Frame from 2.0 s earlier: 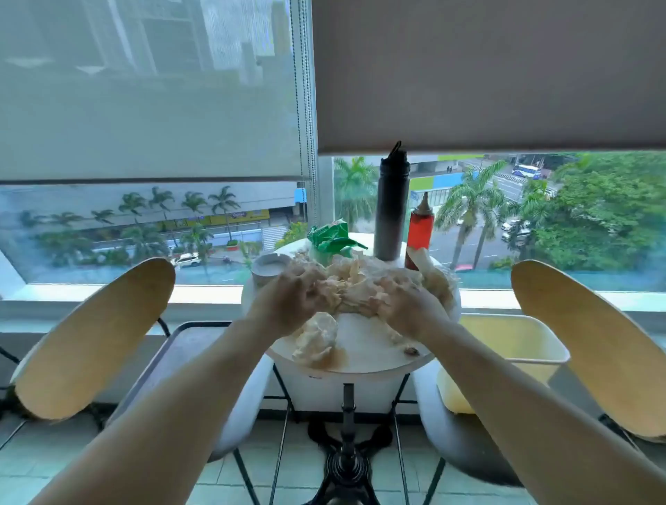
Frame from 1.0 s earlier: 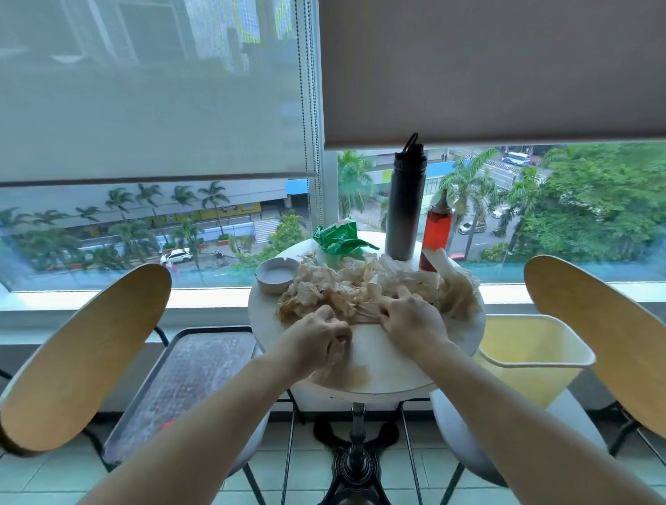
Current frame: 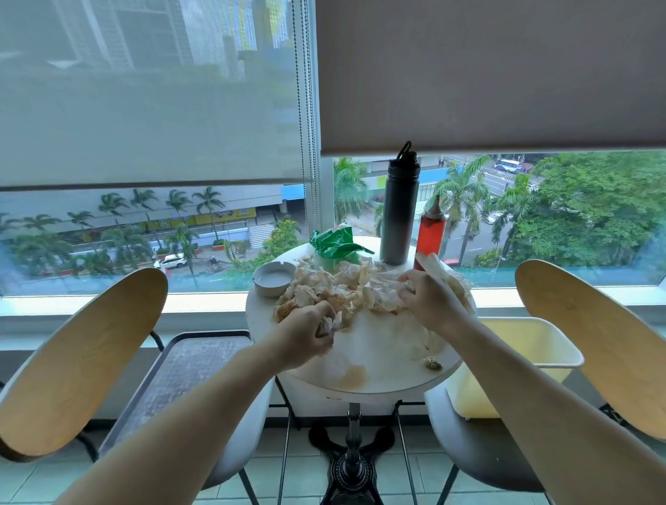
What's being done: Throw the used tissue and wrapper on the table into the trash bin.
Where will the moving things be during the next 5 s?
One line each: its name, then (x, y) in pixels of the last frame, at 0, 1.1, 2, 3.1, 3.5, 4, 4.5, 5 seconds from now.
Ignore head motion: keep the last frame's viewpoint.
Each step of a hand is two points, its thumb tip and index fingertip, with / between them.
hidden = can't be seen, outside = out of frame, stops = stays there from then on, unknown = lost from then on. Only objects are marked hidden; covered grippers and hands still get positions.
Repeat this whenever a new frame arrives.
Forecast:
crumpled white tissue: (326, 326) (360, 286) (542, 298) hidden hidden hidden hidden hidden
stained crumpled tissue: (395, 295) (448, 278) (554, 303) hidden hidden hidden hidden hidden
large stained tissue wad: (451, 283) (451, 283) (451, 283) (451, 283) (451, 283) (442, 289) (427, 295) (426, 300)
dotted paper wrapper: hidden (387, 289) (387, 289) (387, 289) (387, 289) (387, 289) (398, 297) (396, 294)
left hand: (333, 335)/(332, 322) (375, 288)/(362, 296) (540, 291)/(536, 295) (539, 331)/(524, 331) (532, 308)/(522, 317) (424, 283)/(416, 294) (408, 307)/(401, 277) (389, 296)/(396, 287)
right hand: (398, 287)/(401, 281) (451, 277)/(457, 269) (536, 286)/(552, 291) (539, 314)/(534, 316) (510, 285)/(508, 292) (452, 287)/(448, 274) (418, 296)/(418, 279) (413, 305)/(421, 294)

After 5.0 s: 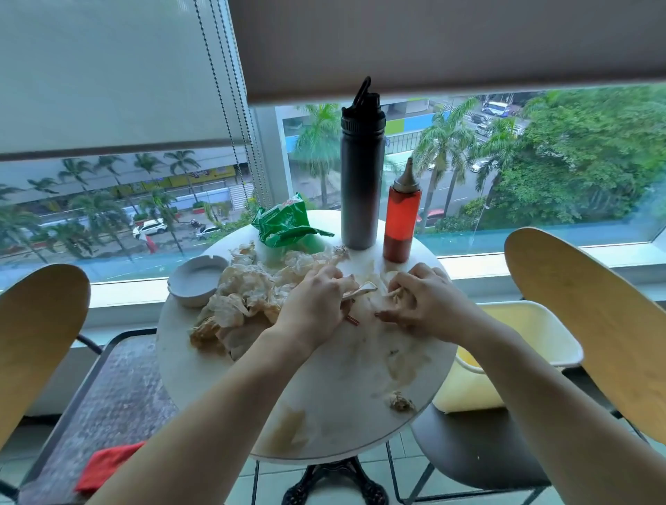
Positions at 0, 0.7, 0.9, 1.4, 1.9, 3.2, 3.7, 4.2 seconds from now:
large stained tissue wad: (395, 299) (390, 302) (392, 299) (388, 285) (393, 279) (534, 244) (526, 290) (497, 325)
dotted paper wrapper: (356, 294) (352, 289) (353, 290) (353, 284) (355, 284) (520, 240) (504, 298) (493, 319)
left hand: (346, 299)/(357, 284) (353, 298)/(334, 284) (353, 298)/(336, 282) (351, 300)/(326, 257) (352, 299)/(340, 278) (529, 247)/(522, 263) (517, 301)/(511, 310) (503, 321)/(494, 320)
right hand: (376, 312)/(388, 291) (387, 305)/(392, 294) (389, 302)/(394, 294) (396, 277)/(388, 272) (400, 292)/(411, 290) (545, 229)/(547, 248) (542, 271)/(536, 285) (509, 317)/(510, 321)

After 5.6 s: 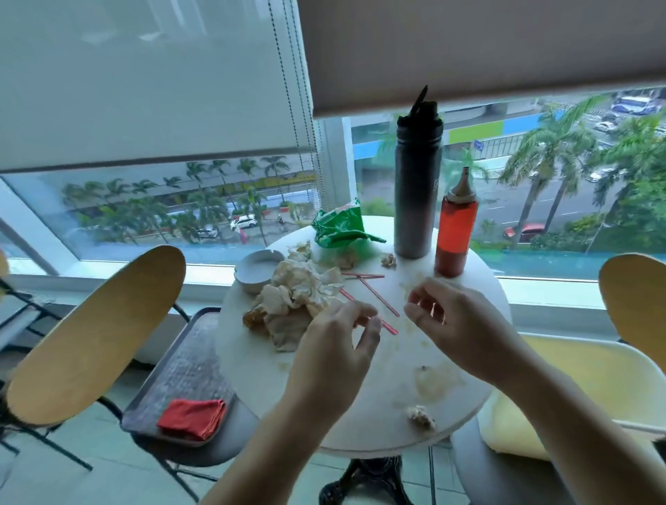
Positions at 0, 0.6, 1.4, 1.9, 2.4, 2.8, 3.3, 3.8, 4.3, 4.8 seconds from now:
heap of soiled tissues: (291, 302) (300, 304) (311, 306) (317, 306) (314, 297) (316, 290) (331, 289) (383, 305) (575, 329) (646, 331)
left hand: (379, 316)/(378, 310) (259, 308)/(262, 293) (292, 329)/(283, 296) (278, 328)/(280, 303) (274, 318)/(278, 298) (275, 297)/(290, 287) (299, 293)/(295, 292) (351, 299)/(355, 286) (539, 276)/(554, 305) (630, 322)/(641, 315)
right hand: (408, 309)/(414, 308) (300, 304)/(308, 275) (318, 313)/(307, 282) (329, 313)/(314, 281) (320, 299)/(320, 280) (323, 297)/(319, 296) (342, 295)/(326, 272) (390, 301)/(392, 307) (610, 280)/(581, 299) outside

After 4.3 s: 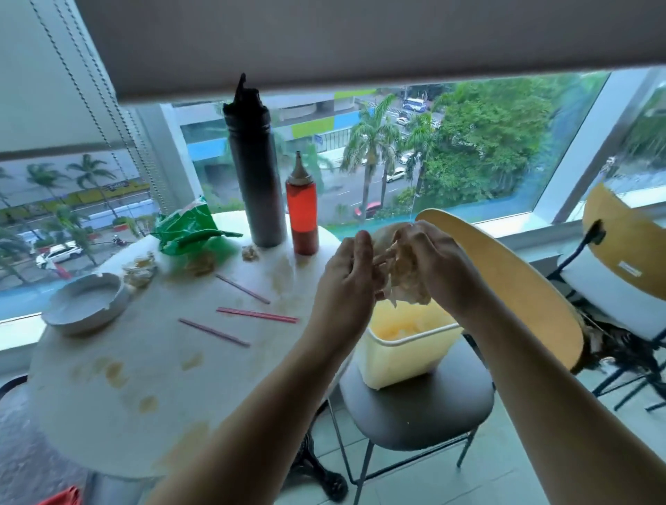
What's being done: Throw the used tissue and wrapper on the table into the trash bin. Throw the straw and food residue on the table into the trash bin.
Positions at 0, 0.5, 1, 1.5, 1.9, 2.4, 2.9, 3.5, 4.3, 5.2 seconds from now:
heap of soiled tissues: (399, 269) (446, 257) (414, 287) (411, 323) stops
thick red straw: (257, 314) (257, 314) (257, 314) (257, 314) (257, 314) (257, 314) (257, 314) (257, 314) (257, 314) (237, 312)
left hand: (366, 233)/(382, 254) (431, 255)/(435, 248) (408, 290)/(409, 289) (409, 299)/(407, 304) (426, 263)/(417, 269) (360, 270)/(356, 271) (243, 331)/(246, 327) (191, 361)/(200, 356) (207, 333)/(213, 321) (212, 334)/(217, 324)
right hand: (409, 225)/(397, 245) (454, 244)/(447, 243) (422, 280)/(421, 284) (419, 286)/(418, 286) (423, 253)/(425, 264) (360, 263)/(364, 274) (273, 350)/(287, 350) (277, 393)/(280, 389) (248, 296)/(247, 305) (245, 310)/(254, 301)

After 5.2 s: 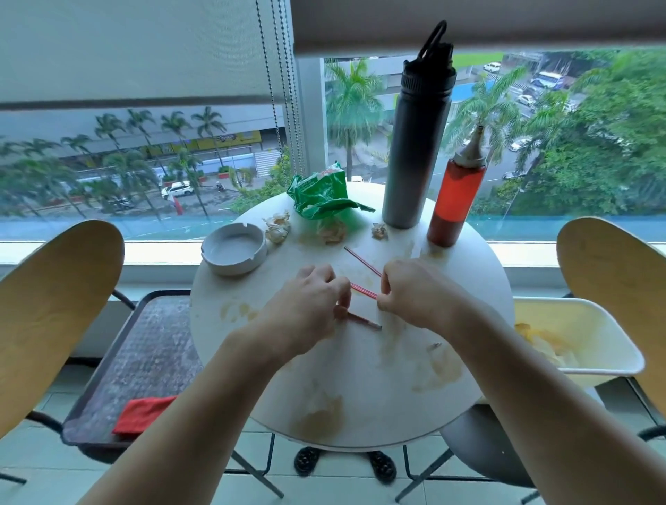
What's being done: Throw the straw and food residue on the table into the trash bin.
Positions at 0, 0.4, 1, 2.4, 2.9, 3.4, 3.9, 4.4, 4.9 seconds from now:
thin red straw: (354, 317) (344, 297) (321, 250) (308, 235) (325, 245) (390, 343) (556, 334) (600, 268) (538, 324)
thick red straw: (365, 292) (364, 291) (365, 238) (363, 225) (357, 233) (421, 279) (579, 262) (600, 266) (538, 323)
thin red straw: (365, 262) (365, 262) (365, 262) (361, 221) (354, 233) (417, 275) (573, 259) (595, 267) (535, 324)
left hand: (341, 308)/(347, 299) (332, 288)/(330, 287) (307, 256)/(317, 249) (299, 248)/(311, 246) (323, 262)/(331, 263) (403, 304)/(404, 313) (515, 310)/(511, 311) (539, 302)/(526, 309) (541, 299)/(532, 303)
right hand: (378, 293)/(386, 285) (376, 297)/(387, 294) (379, 237)/(369, 235) (368, 238)/(369, 237) (368, 243)/(360, 260) (402, 281)/(406, 298) (568, 268)/(554, 301) (595, 273)/(591, 296) (542, 321)/(546, 331)

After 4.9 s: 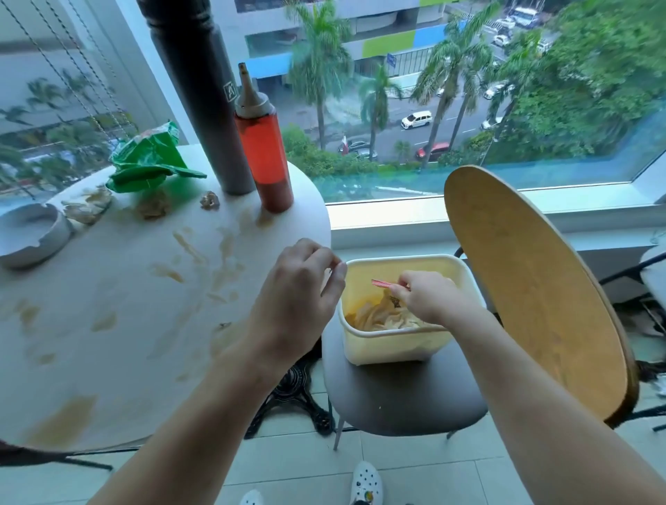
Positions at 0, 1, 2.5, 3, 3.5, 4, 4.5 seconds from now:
thin red straw: (387, 285) (374, 333) hidden hidden hidden hidden hidden
thick red straw: (387, 284) (377, 333) hidden hidden hidden hidden hidden
thin red straw: (385, 285) (377, 334) hidden hidden hidden hidden hidden
small crumpled tissue scrap: (87, 205) (87, 205) (87, 205) (98, 198) (112, 200) (107, 212) (77, 244)
small lump of food residue: (209, 201) (209, 201) hidden hidden hidden (162, 217) hidden
green plastic wrapper: (148, 161) (148, 161) (148, 161) (148, 161) (148, 161) (101, 165) (17, 178)
left hand: (339, 265)/(336, 270) (287, 259)/(290, 258) (31, 226)/(44, 223) (81, 201)/(79, 174) (85, 203)/(103, 196) (92, 205)/(86, 204) (51, 234)/(64, 231)
right hand: (392, 282)/(400, 291) (316, 226)/(340, 246) (131, 219)/(155, 208) (133, 211)/(168, 192) (122, 213)/(146, 210) (130, 216)/(133, 203) (117, 241)/(109, 245)

